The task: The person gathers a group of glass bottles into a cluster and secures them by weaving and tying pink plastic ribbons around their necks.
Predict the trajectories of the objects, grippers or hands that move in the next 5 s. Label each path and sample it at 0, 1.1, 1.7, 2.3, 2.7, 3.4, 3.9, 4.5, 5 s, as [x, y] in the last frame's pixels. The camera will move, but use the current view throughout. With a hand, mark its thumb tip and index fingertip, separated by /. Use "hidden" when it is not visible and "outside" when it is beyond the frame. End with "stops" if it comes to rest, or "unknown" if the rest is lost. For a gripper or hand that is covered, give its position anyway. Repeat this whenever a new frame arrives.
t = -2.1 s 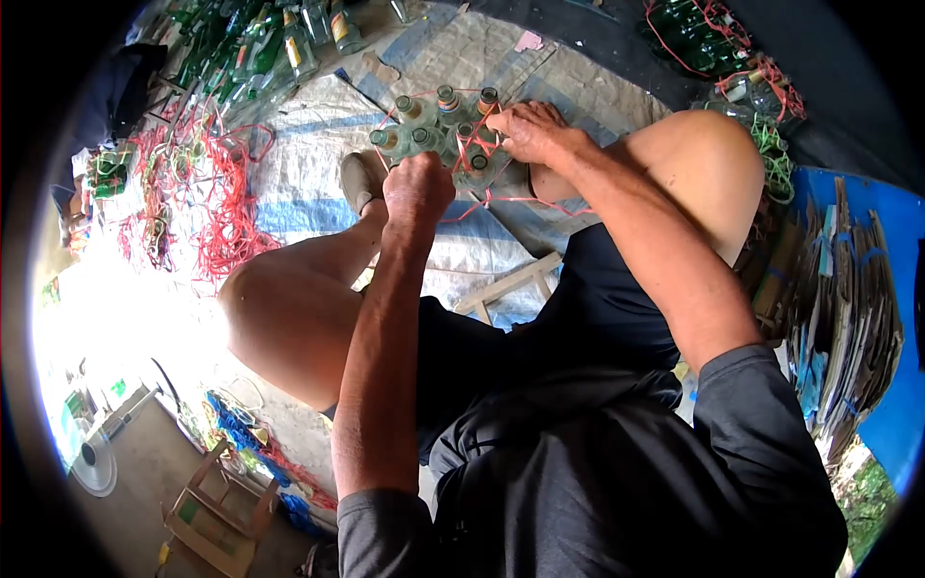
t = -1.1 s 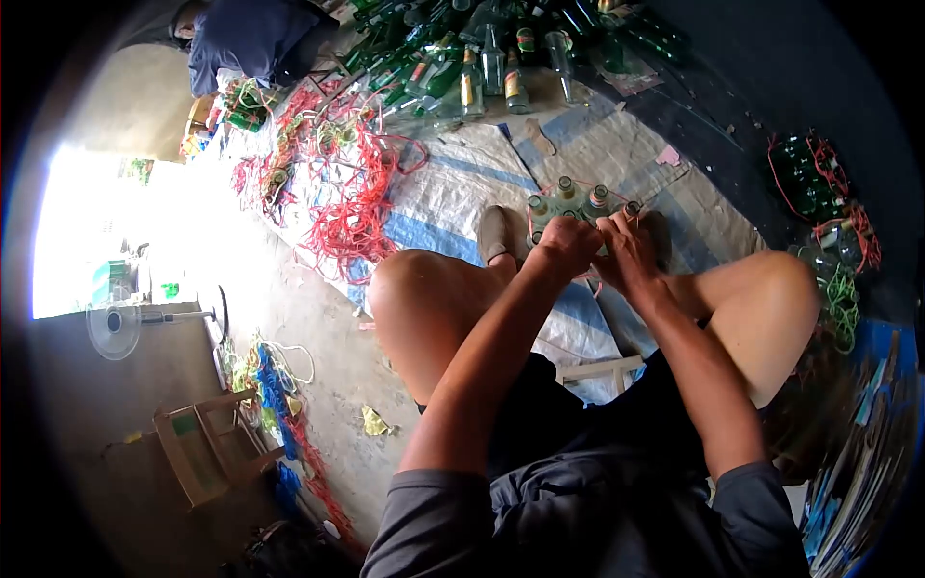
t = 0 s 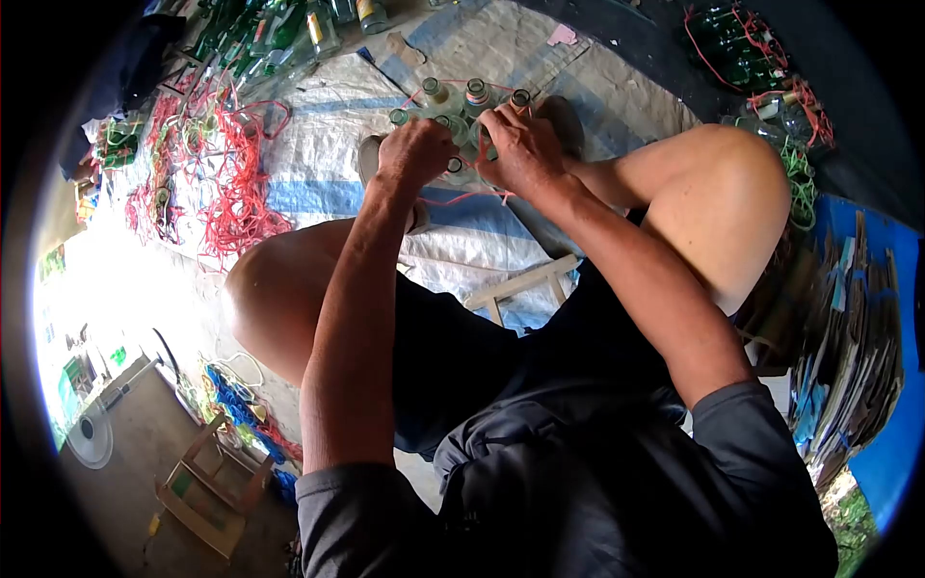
pink plastic ribbon: [471, 165] [466, 172] [441, 174] [445, 169] [441, 166] [438, 165] [441, 167] [443, 162] [443, 156]
left hand: [454, 148]/[443, 149] [437, 166]/[431, 172] [437, 181]/[440, 186] [437, 172]/[439, 180] [437, 167]/[438, 175] [435, 165]/[438, 169] stops
right hand: [488, 147]/[489, 128] [475, 155]/[481, 117] [475, 156]/[482, 119] [470, 155]/[463, 130] [463, 155]/[442, 159] [458, 158]/[440, 165] [458, 149]/[444, 150] [454, 145]/[448, 138] [457, 125]/[455, 121]

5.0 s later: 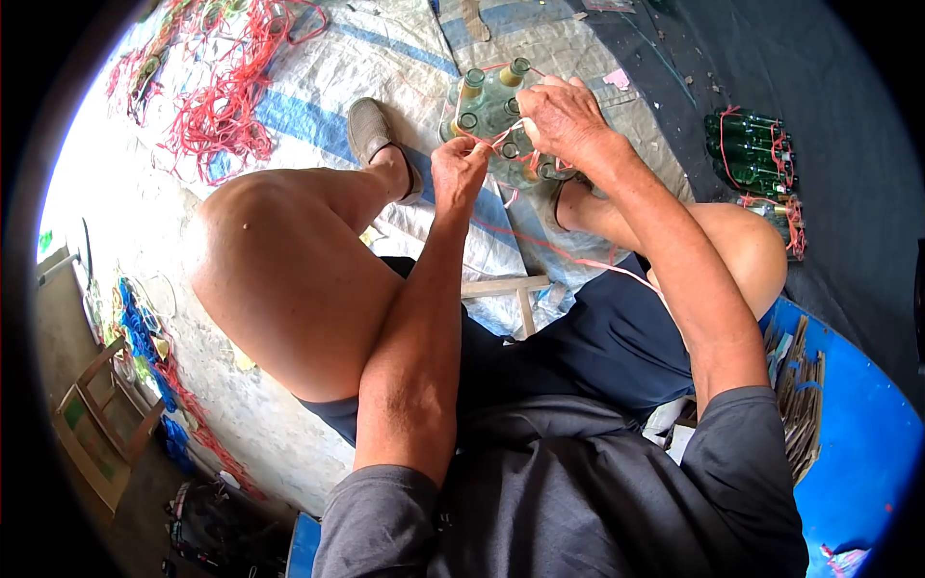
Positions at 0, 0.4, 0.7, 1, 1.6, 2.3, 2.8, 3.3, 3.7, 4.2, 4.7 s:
pink plastic ribbon: [499, 139] [500, 139] [499, 138] [496, 140] [494, 143] [484, 144] [482, 143] [485, 140] [486, 148] [486, 144] [479, 143]
left hand: [486, 143]/[485, 147] [488, 144]/[486, 148] [488, 143]/[487, 148] [488, 142]/[489, 147] [487, 145]/[485, 149] [472, 146]/[467, 146] [463, 138]/[457, 139] [465, 138]/[457, 138] [473, 118]/[465, 122] [483, 110]/[472, 108] [472, 110]/[463, 104]
right hand: [536, 118]/[538, 114] [535, 104]/[539, 95] [534, 93]/[531, 91] [527, 89]/[523, 88] [521, 92]/[516, 92] [493, 148]/[521, 97] [502, 145]/[522, 108] [505, 146]/[525, 103] [511, 142]/[524, 111] [511, 147]/[522, 110] [504, 152]/[525, 105]

